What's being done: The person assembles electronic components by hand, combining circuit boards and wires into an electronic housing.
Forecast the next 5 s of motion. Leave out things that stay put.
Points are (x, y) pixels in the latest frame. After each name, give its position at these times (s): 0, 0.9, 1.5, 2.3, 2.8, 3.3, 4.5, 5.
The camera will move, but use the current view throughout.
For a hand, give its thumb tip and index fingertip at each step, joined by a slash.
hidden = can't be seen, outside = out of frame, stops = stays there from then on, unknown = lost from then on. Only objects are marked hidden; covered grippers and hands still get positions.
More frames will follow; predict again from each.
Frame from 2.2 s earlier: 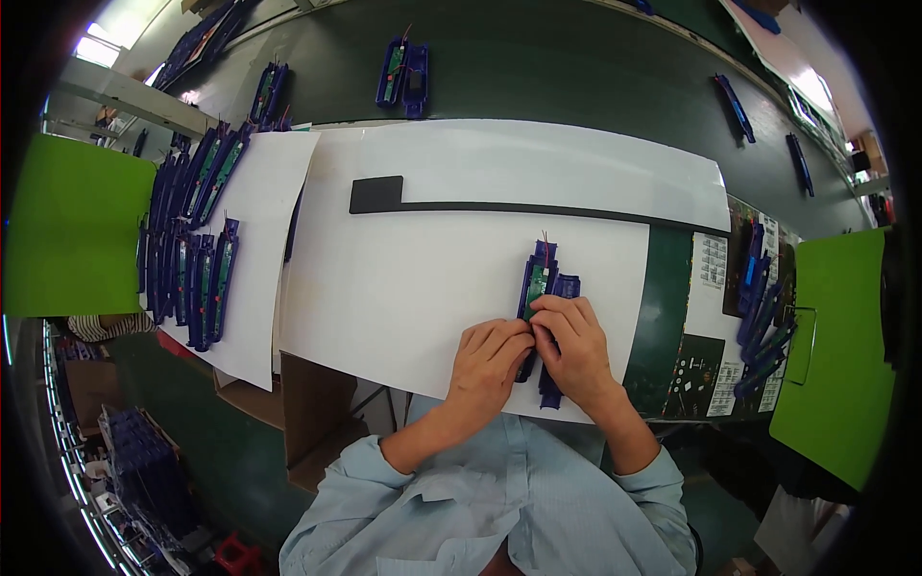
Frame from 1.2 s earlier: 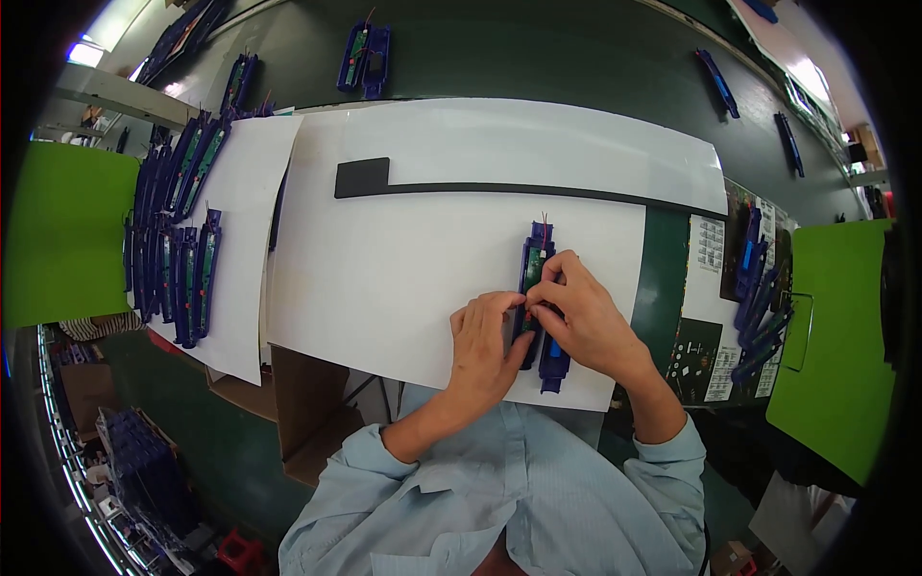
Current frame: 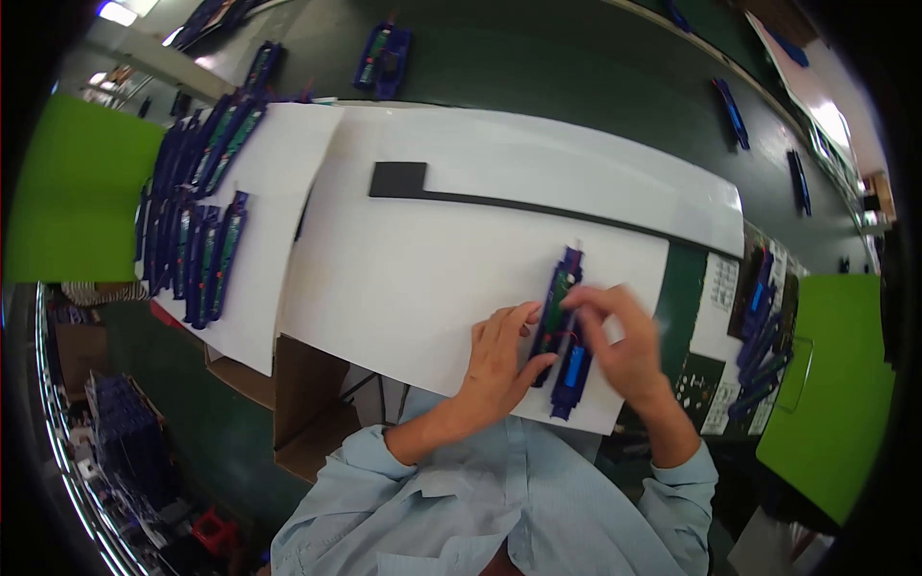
blue housing with green circuit board: (555, 317) (547, 323) (556, 317) (559, 315) (582, 187) (517, 52) stops
blue housing with battery: (575, 360) (575, 360) (583, 347) (584, 350) (620, 223) (550, 69) stops
blue housing with battery: (732, 112) (732, 112) (732, 112) (732, 112) (732, 112) (681, 70) (559, 340) (562, 323)
blue housing with green circuit board: (228, 256) (228, 256) (228, 256) (228, 256) (228, 256) (228, 256) (416, 277) (496, 289)
small black foam pad: hidden (469, 231) (597, 374) (583, 370) (626, 237) (552, 74) stops
left hand: (535, 347)/(531, 301) (436, 219)/(419, 191) (554, 418)/(569, 398) (546, 417)/(559, 396) (544, 269)/(556, 258) (554, 224)/(567, 193) (424, 290)/(413, 268) (517, 294)/(520, 279)
right hand: (581, 310)/(574, 290) (497, 214)/(506, 176) (588, 365)/(594, 334) (584, 378)/(604, 337) (599, 288)/(598, 269) (672, 104)/(690, 85) (537, 312)/(552, 288) (540, 302)/(547, 293)

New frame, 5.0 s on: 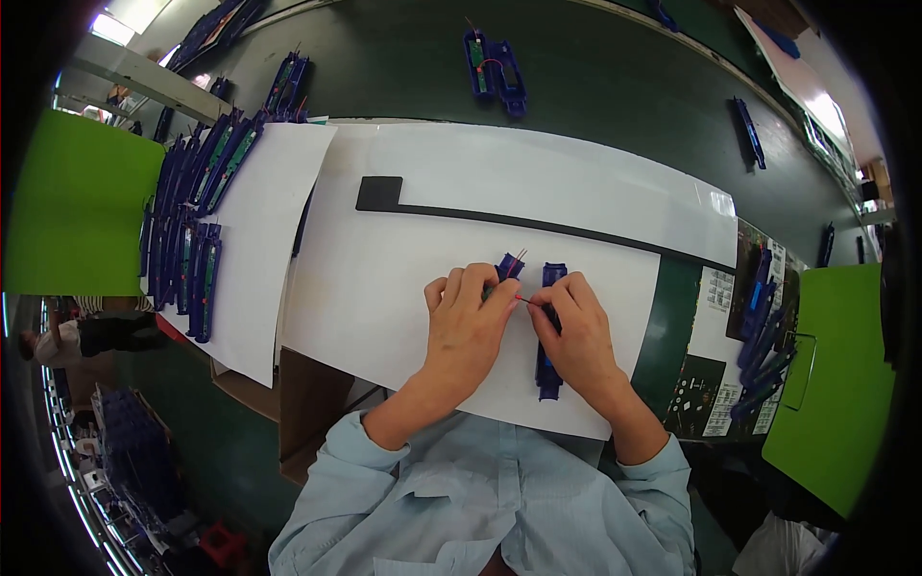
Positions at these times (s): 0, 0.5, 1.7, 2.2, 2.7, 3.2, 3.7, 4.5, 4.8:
blue housing with battery: (550, 331) (546, 329) (529, 341) (531, 351) (528, 351) (529, 349) (531, 346) stops
blue housing with green circuit board: (487, 300) (491, 300) (492, 312) (501, 314) (509, 314) (512, 317) stops
left hand: (509, 304)/(511, 289) (508, 317)/(506, 305) (466, 359)/(485, 342) (482, 350)/(493, 334) (497, 353)/(494, 312) (504, 356)/(500, 314) stops
right hand: (534, 311)/(539, 302) (527, 317)/(530, 308) (510, 320)/(510, 316) (515, 333)/(515, 329) (518, 336)/(511, 330) (524, 344)/(517, 335) stops

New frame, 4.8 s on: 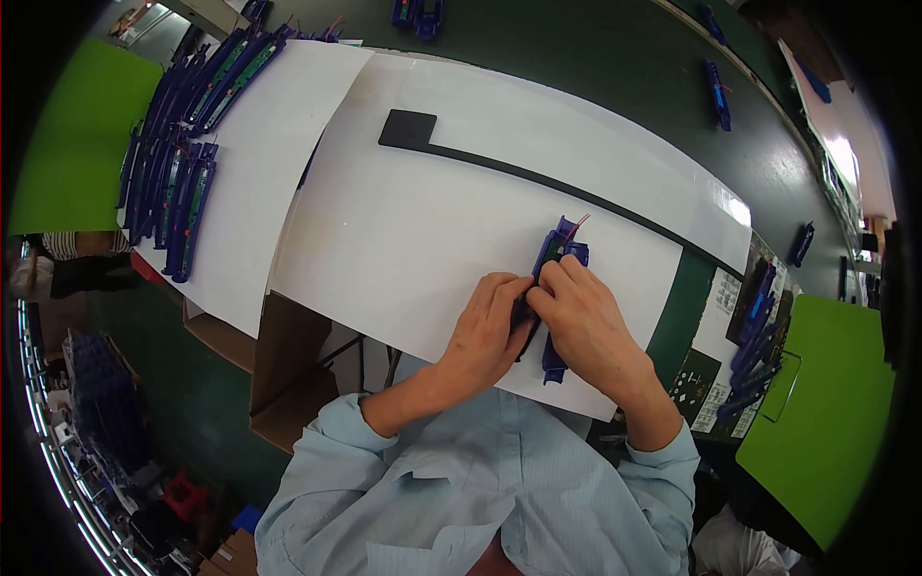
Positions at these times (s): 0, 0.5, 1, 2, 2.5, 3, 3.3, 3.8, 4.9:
blue housing with battery: (563, 315) (561, 330) (558, 329) (563, 337) (563, 337) (565, 321) (565, 322) (567, 324) (606, 50)
blue housing with green circuit board: (542, 284) (541, 284) (539, 282) (537, 300) (537, 300) (534, 284) (535, 286) (538, 288) (577, 30)
small black foam pad: hidden hidden hidden (425, 122) (449, 126) (611, 355) (598, 359) (588, 362) hidden
left hand: (521, 322)/(531, 280) (523, 322)/(531, 279) (519, 320)/(528, 277) (433, 153)/(412, 101) (436, 150)/(417, 106) (535, 405)/(548, 382) (535, 396)/(548, 379) (536, 397)/(550, 380) (525, 82)/(534, 72)
right hand: (547, 313)/(543, 304) (544, 310)/(542, 296) (545, 319)/(537, 302) (435, 130)/(438, 97) (461, 129)/(472, 98) (594, 336)/(603, 305) (569, 340)/(577, 310) (560, 342)/(571, 311) (548, 90)/(558, 74)

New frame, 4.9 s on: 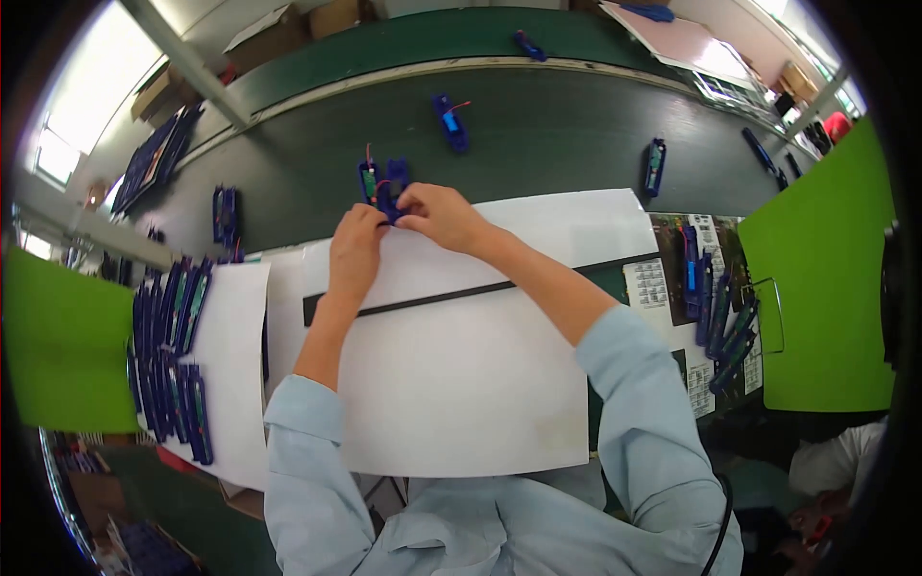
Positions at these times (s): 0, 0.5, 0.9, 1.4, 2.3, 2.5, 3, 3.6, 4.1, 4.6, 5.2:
blue housing with battery: (395, 192) (282, 193) stops
blue housing with green circuit board: (370, 189) (274, 192) stops
blue housing with battery: (451, 122) (452, 124) (516, 355) (491, 395) (486, 398) (489, 399) (483, 399) (485, 409) stops
blue housing with green circuit board: (199, 413) (199, 413) (199, 413) (215, 401) (451, 396) (455, 397) (456, 399) stops
left hand: (381, 233)/(382, 222) (441, 321)/(442, 295) (333, 368)/(321, 354) (231, 406)/(222, 404) (460, 394)/(458, 379) (465, 396)/(464, 388) (446, 423)/(448, 412) (461, 432)/(465, 418) (468, 432)/(451, 403) (471, 430)/(449, 390) (472, 429)/(450, 390)
right hand: (400, 230)/(403, 209) (464, 160)/(462, 142) (527, 421)/(520, 401) (526, 387)/(532, 361) (480, 391)/(479, 383) (480, 392)/(479, 384) (474, 401)/(473, 396) (472, 416)/(464, 404) (475, 412)/(472, 404) (474, 416)/(475, 412) (478, 418)/(477, 413)

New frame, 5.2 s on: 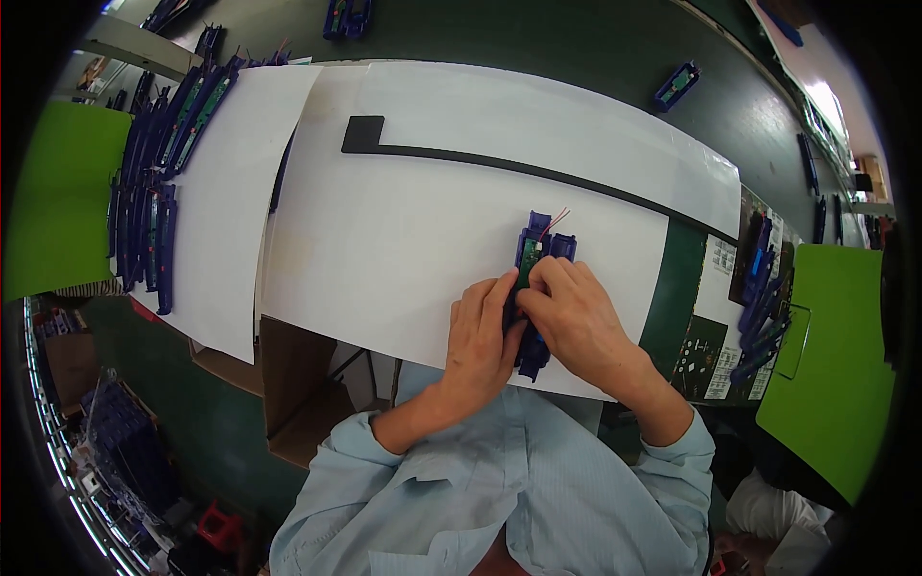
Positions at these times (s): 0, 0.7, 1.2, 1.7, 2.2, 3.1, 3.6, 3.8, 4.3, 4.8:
blue housing with battery: (545, 310) (535, 317) (535, 317) (535, 317) (535, 317) (557, 309) (560, 310) (560, 306) (565, 158) outside
blue housing with green circuit board: (524, 285) (510, 285) (502, 301) (502, 301) (502, 301) (526, 282) (527, 283) (527, 282) (505, 138) outside
small black foam pad: hidden hidden hidden hidden (379, 139) (565, 333) (556, 337) (554, 327) (547, 178) (454, 9)
left hand: (515, 324)/(512, 271) (520, 325)/(518, 273) (520, 344)/(536, 308) (471, 283)/(468, 243) (402, 165)/(362, 125) (533, 381)/(543, 359) (534, 382)/(545, 359) (531, 383)/(540, 356) (483, 243)/(498, 225) (444, 32)/(454, 11)
right hand: (533, 314)/(534, 308) (532, 334)/(505, 314) (459, 363)/(446, 357) (519, 46)/(508, 28) (386, 138)/(394, 121) (565, 319)/(566, 310) (555, 321)/(567, 299) (562, 337)/(585, 300) (533, 266)/(534, 228) (518, 114)/(523, 81)

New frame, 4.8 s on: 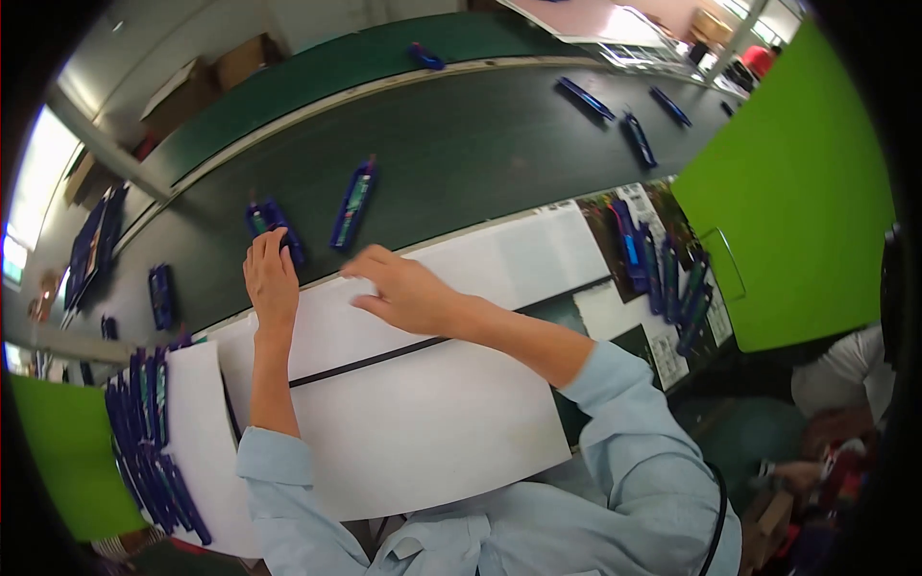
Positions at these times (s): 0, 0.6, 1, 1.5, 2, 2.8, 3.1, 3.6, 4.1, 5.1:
blue housing with green circuit board: (261, 230) (213, 254) stops
blue housing with green circuit board: (353, 204) (401, 292) (466, 430) (440, 452) (457, 444) (469, 445) (468, 446) (451, 450) stops
blue housing with battery: (630, 245) (646, 256) (494, 413) (490, 431) (499, 433) (505, 440) (505, 439) (497, 445) (494, 449) (499, 438)
left hand: (288, 251)/(285, 230) (387, 321)/(389, 303) (477, 461)/(468, 437) (447, 420)/(438, 401) (467, 408)/(464, 400) (474, 419)/(470, 410) (477, 425)/(473, 418) (479, 465)/(476, 452) (487, 462)/(460, 438) (494, 459)/(460, 425)
right hand: (363, 300)/(354, 271) (637, 290)/(647, 279) (501, 469)/(494, 458) (468, 394)/(472, 379) (479, 405)/(478, 395) (488, 418)/(487, 408) (490, 421)/(490, 411) (480, 441)/(476, 437) (482, 440)/(479, 434) (489, 441)/(487, 438)

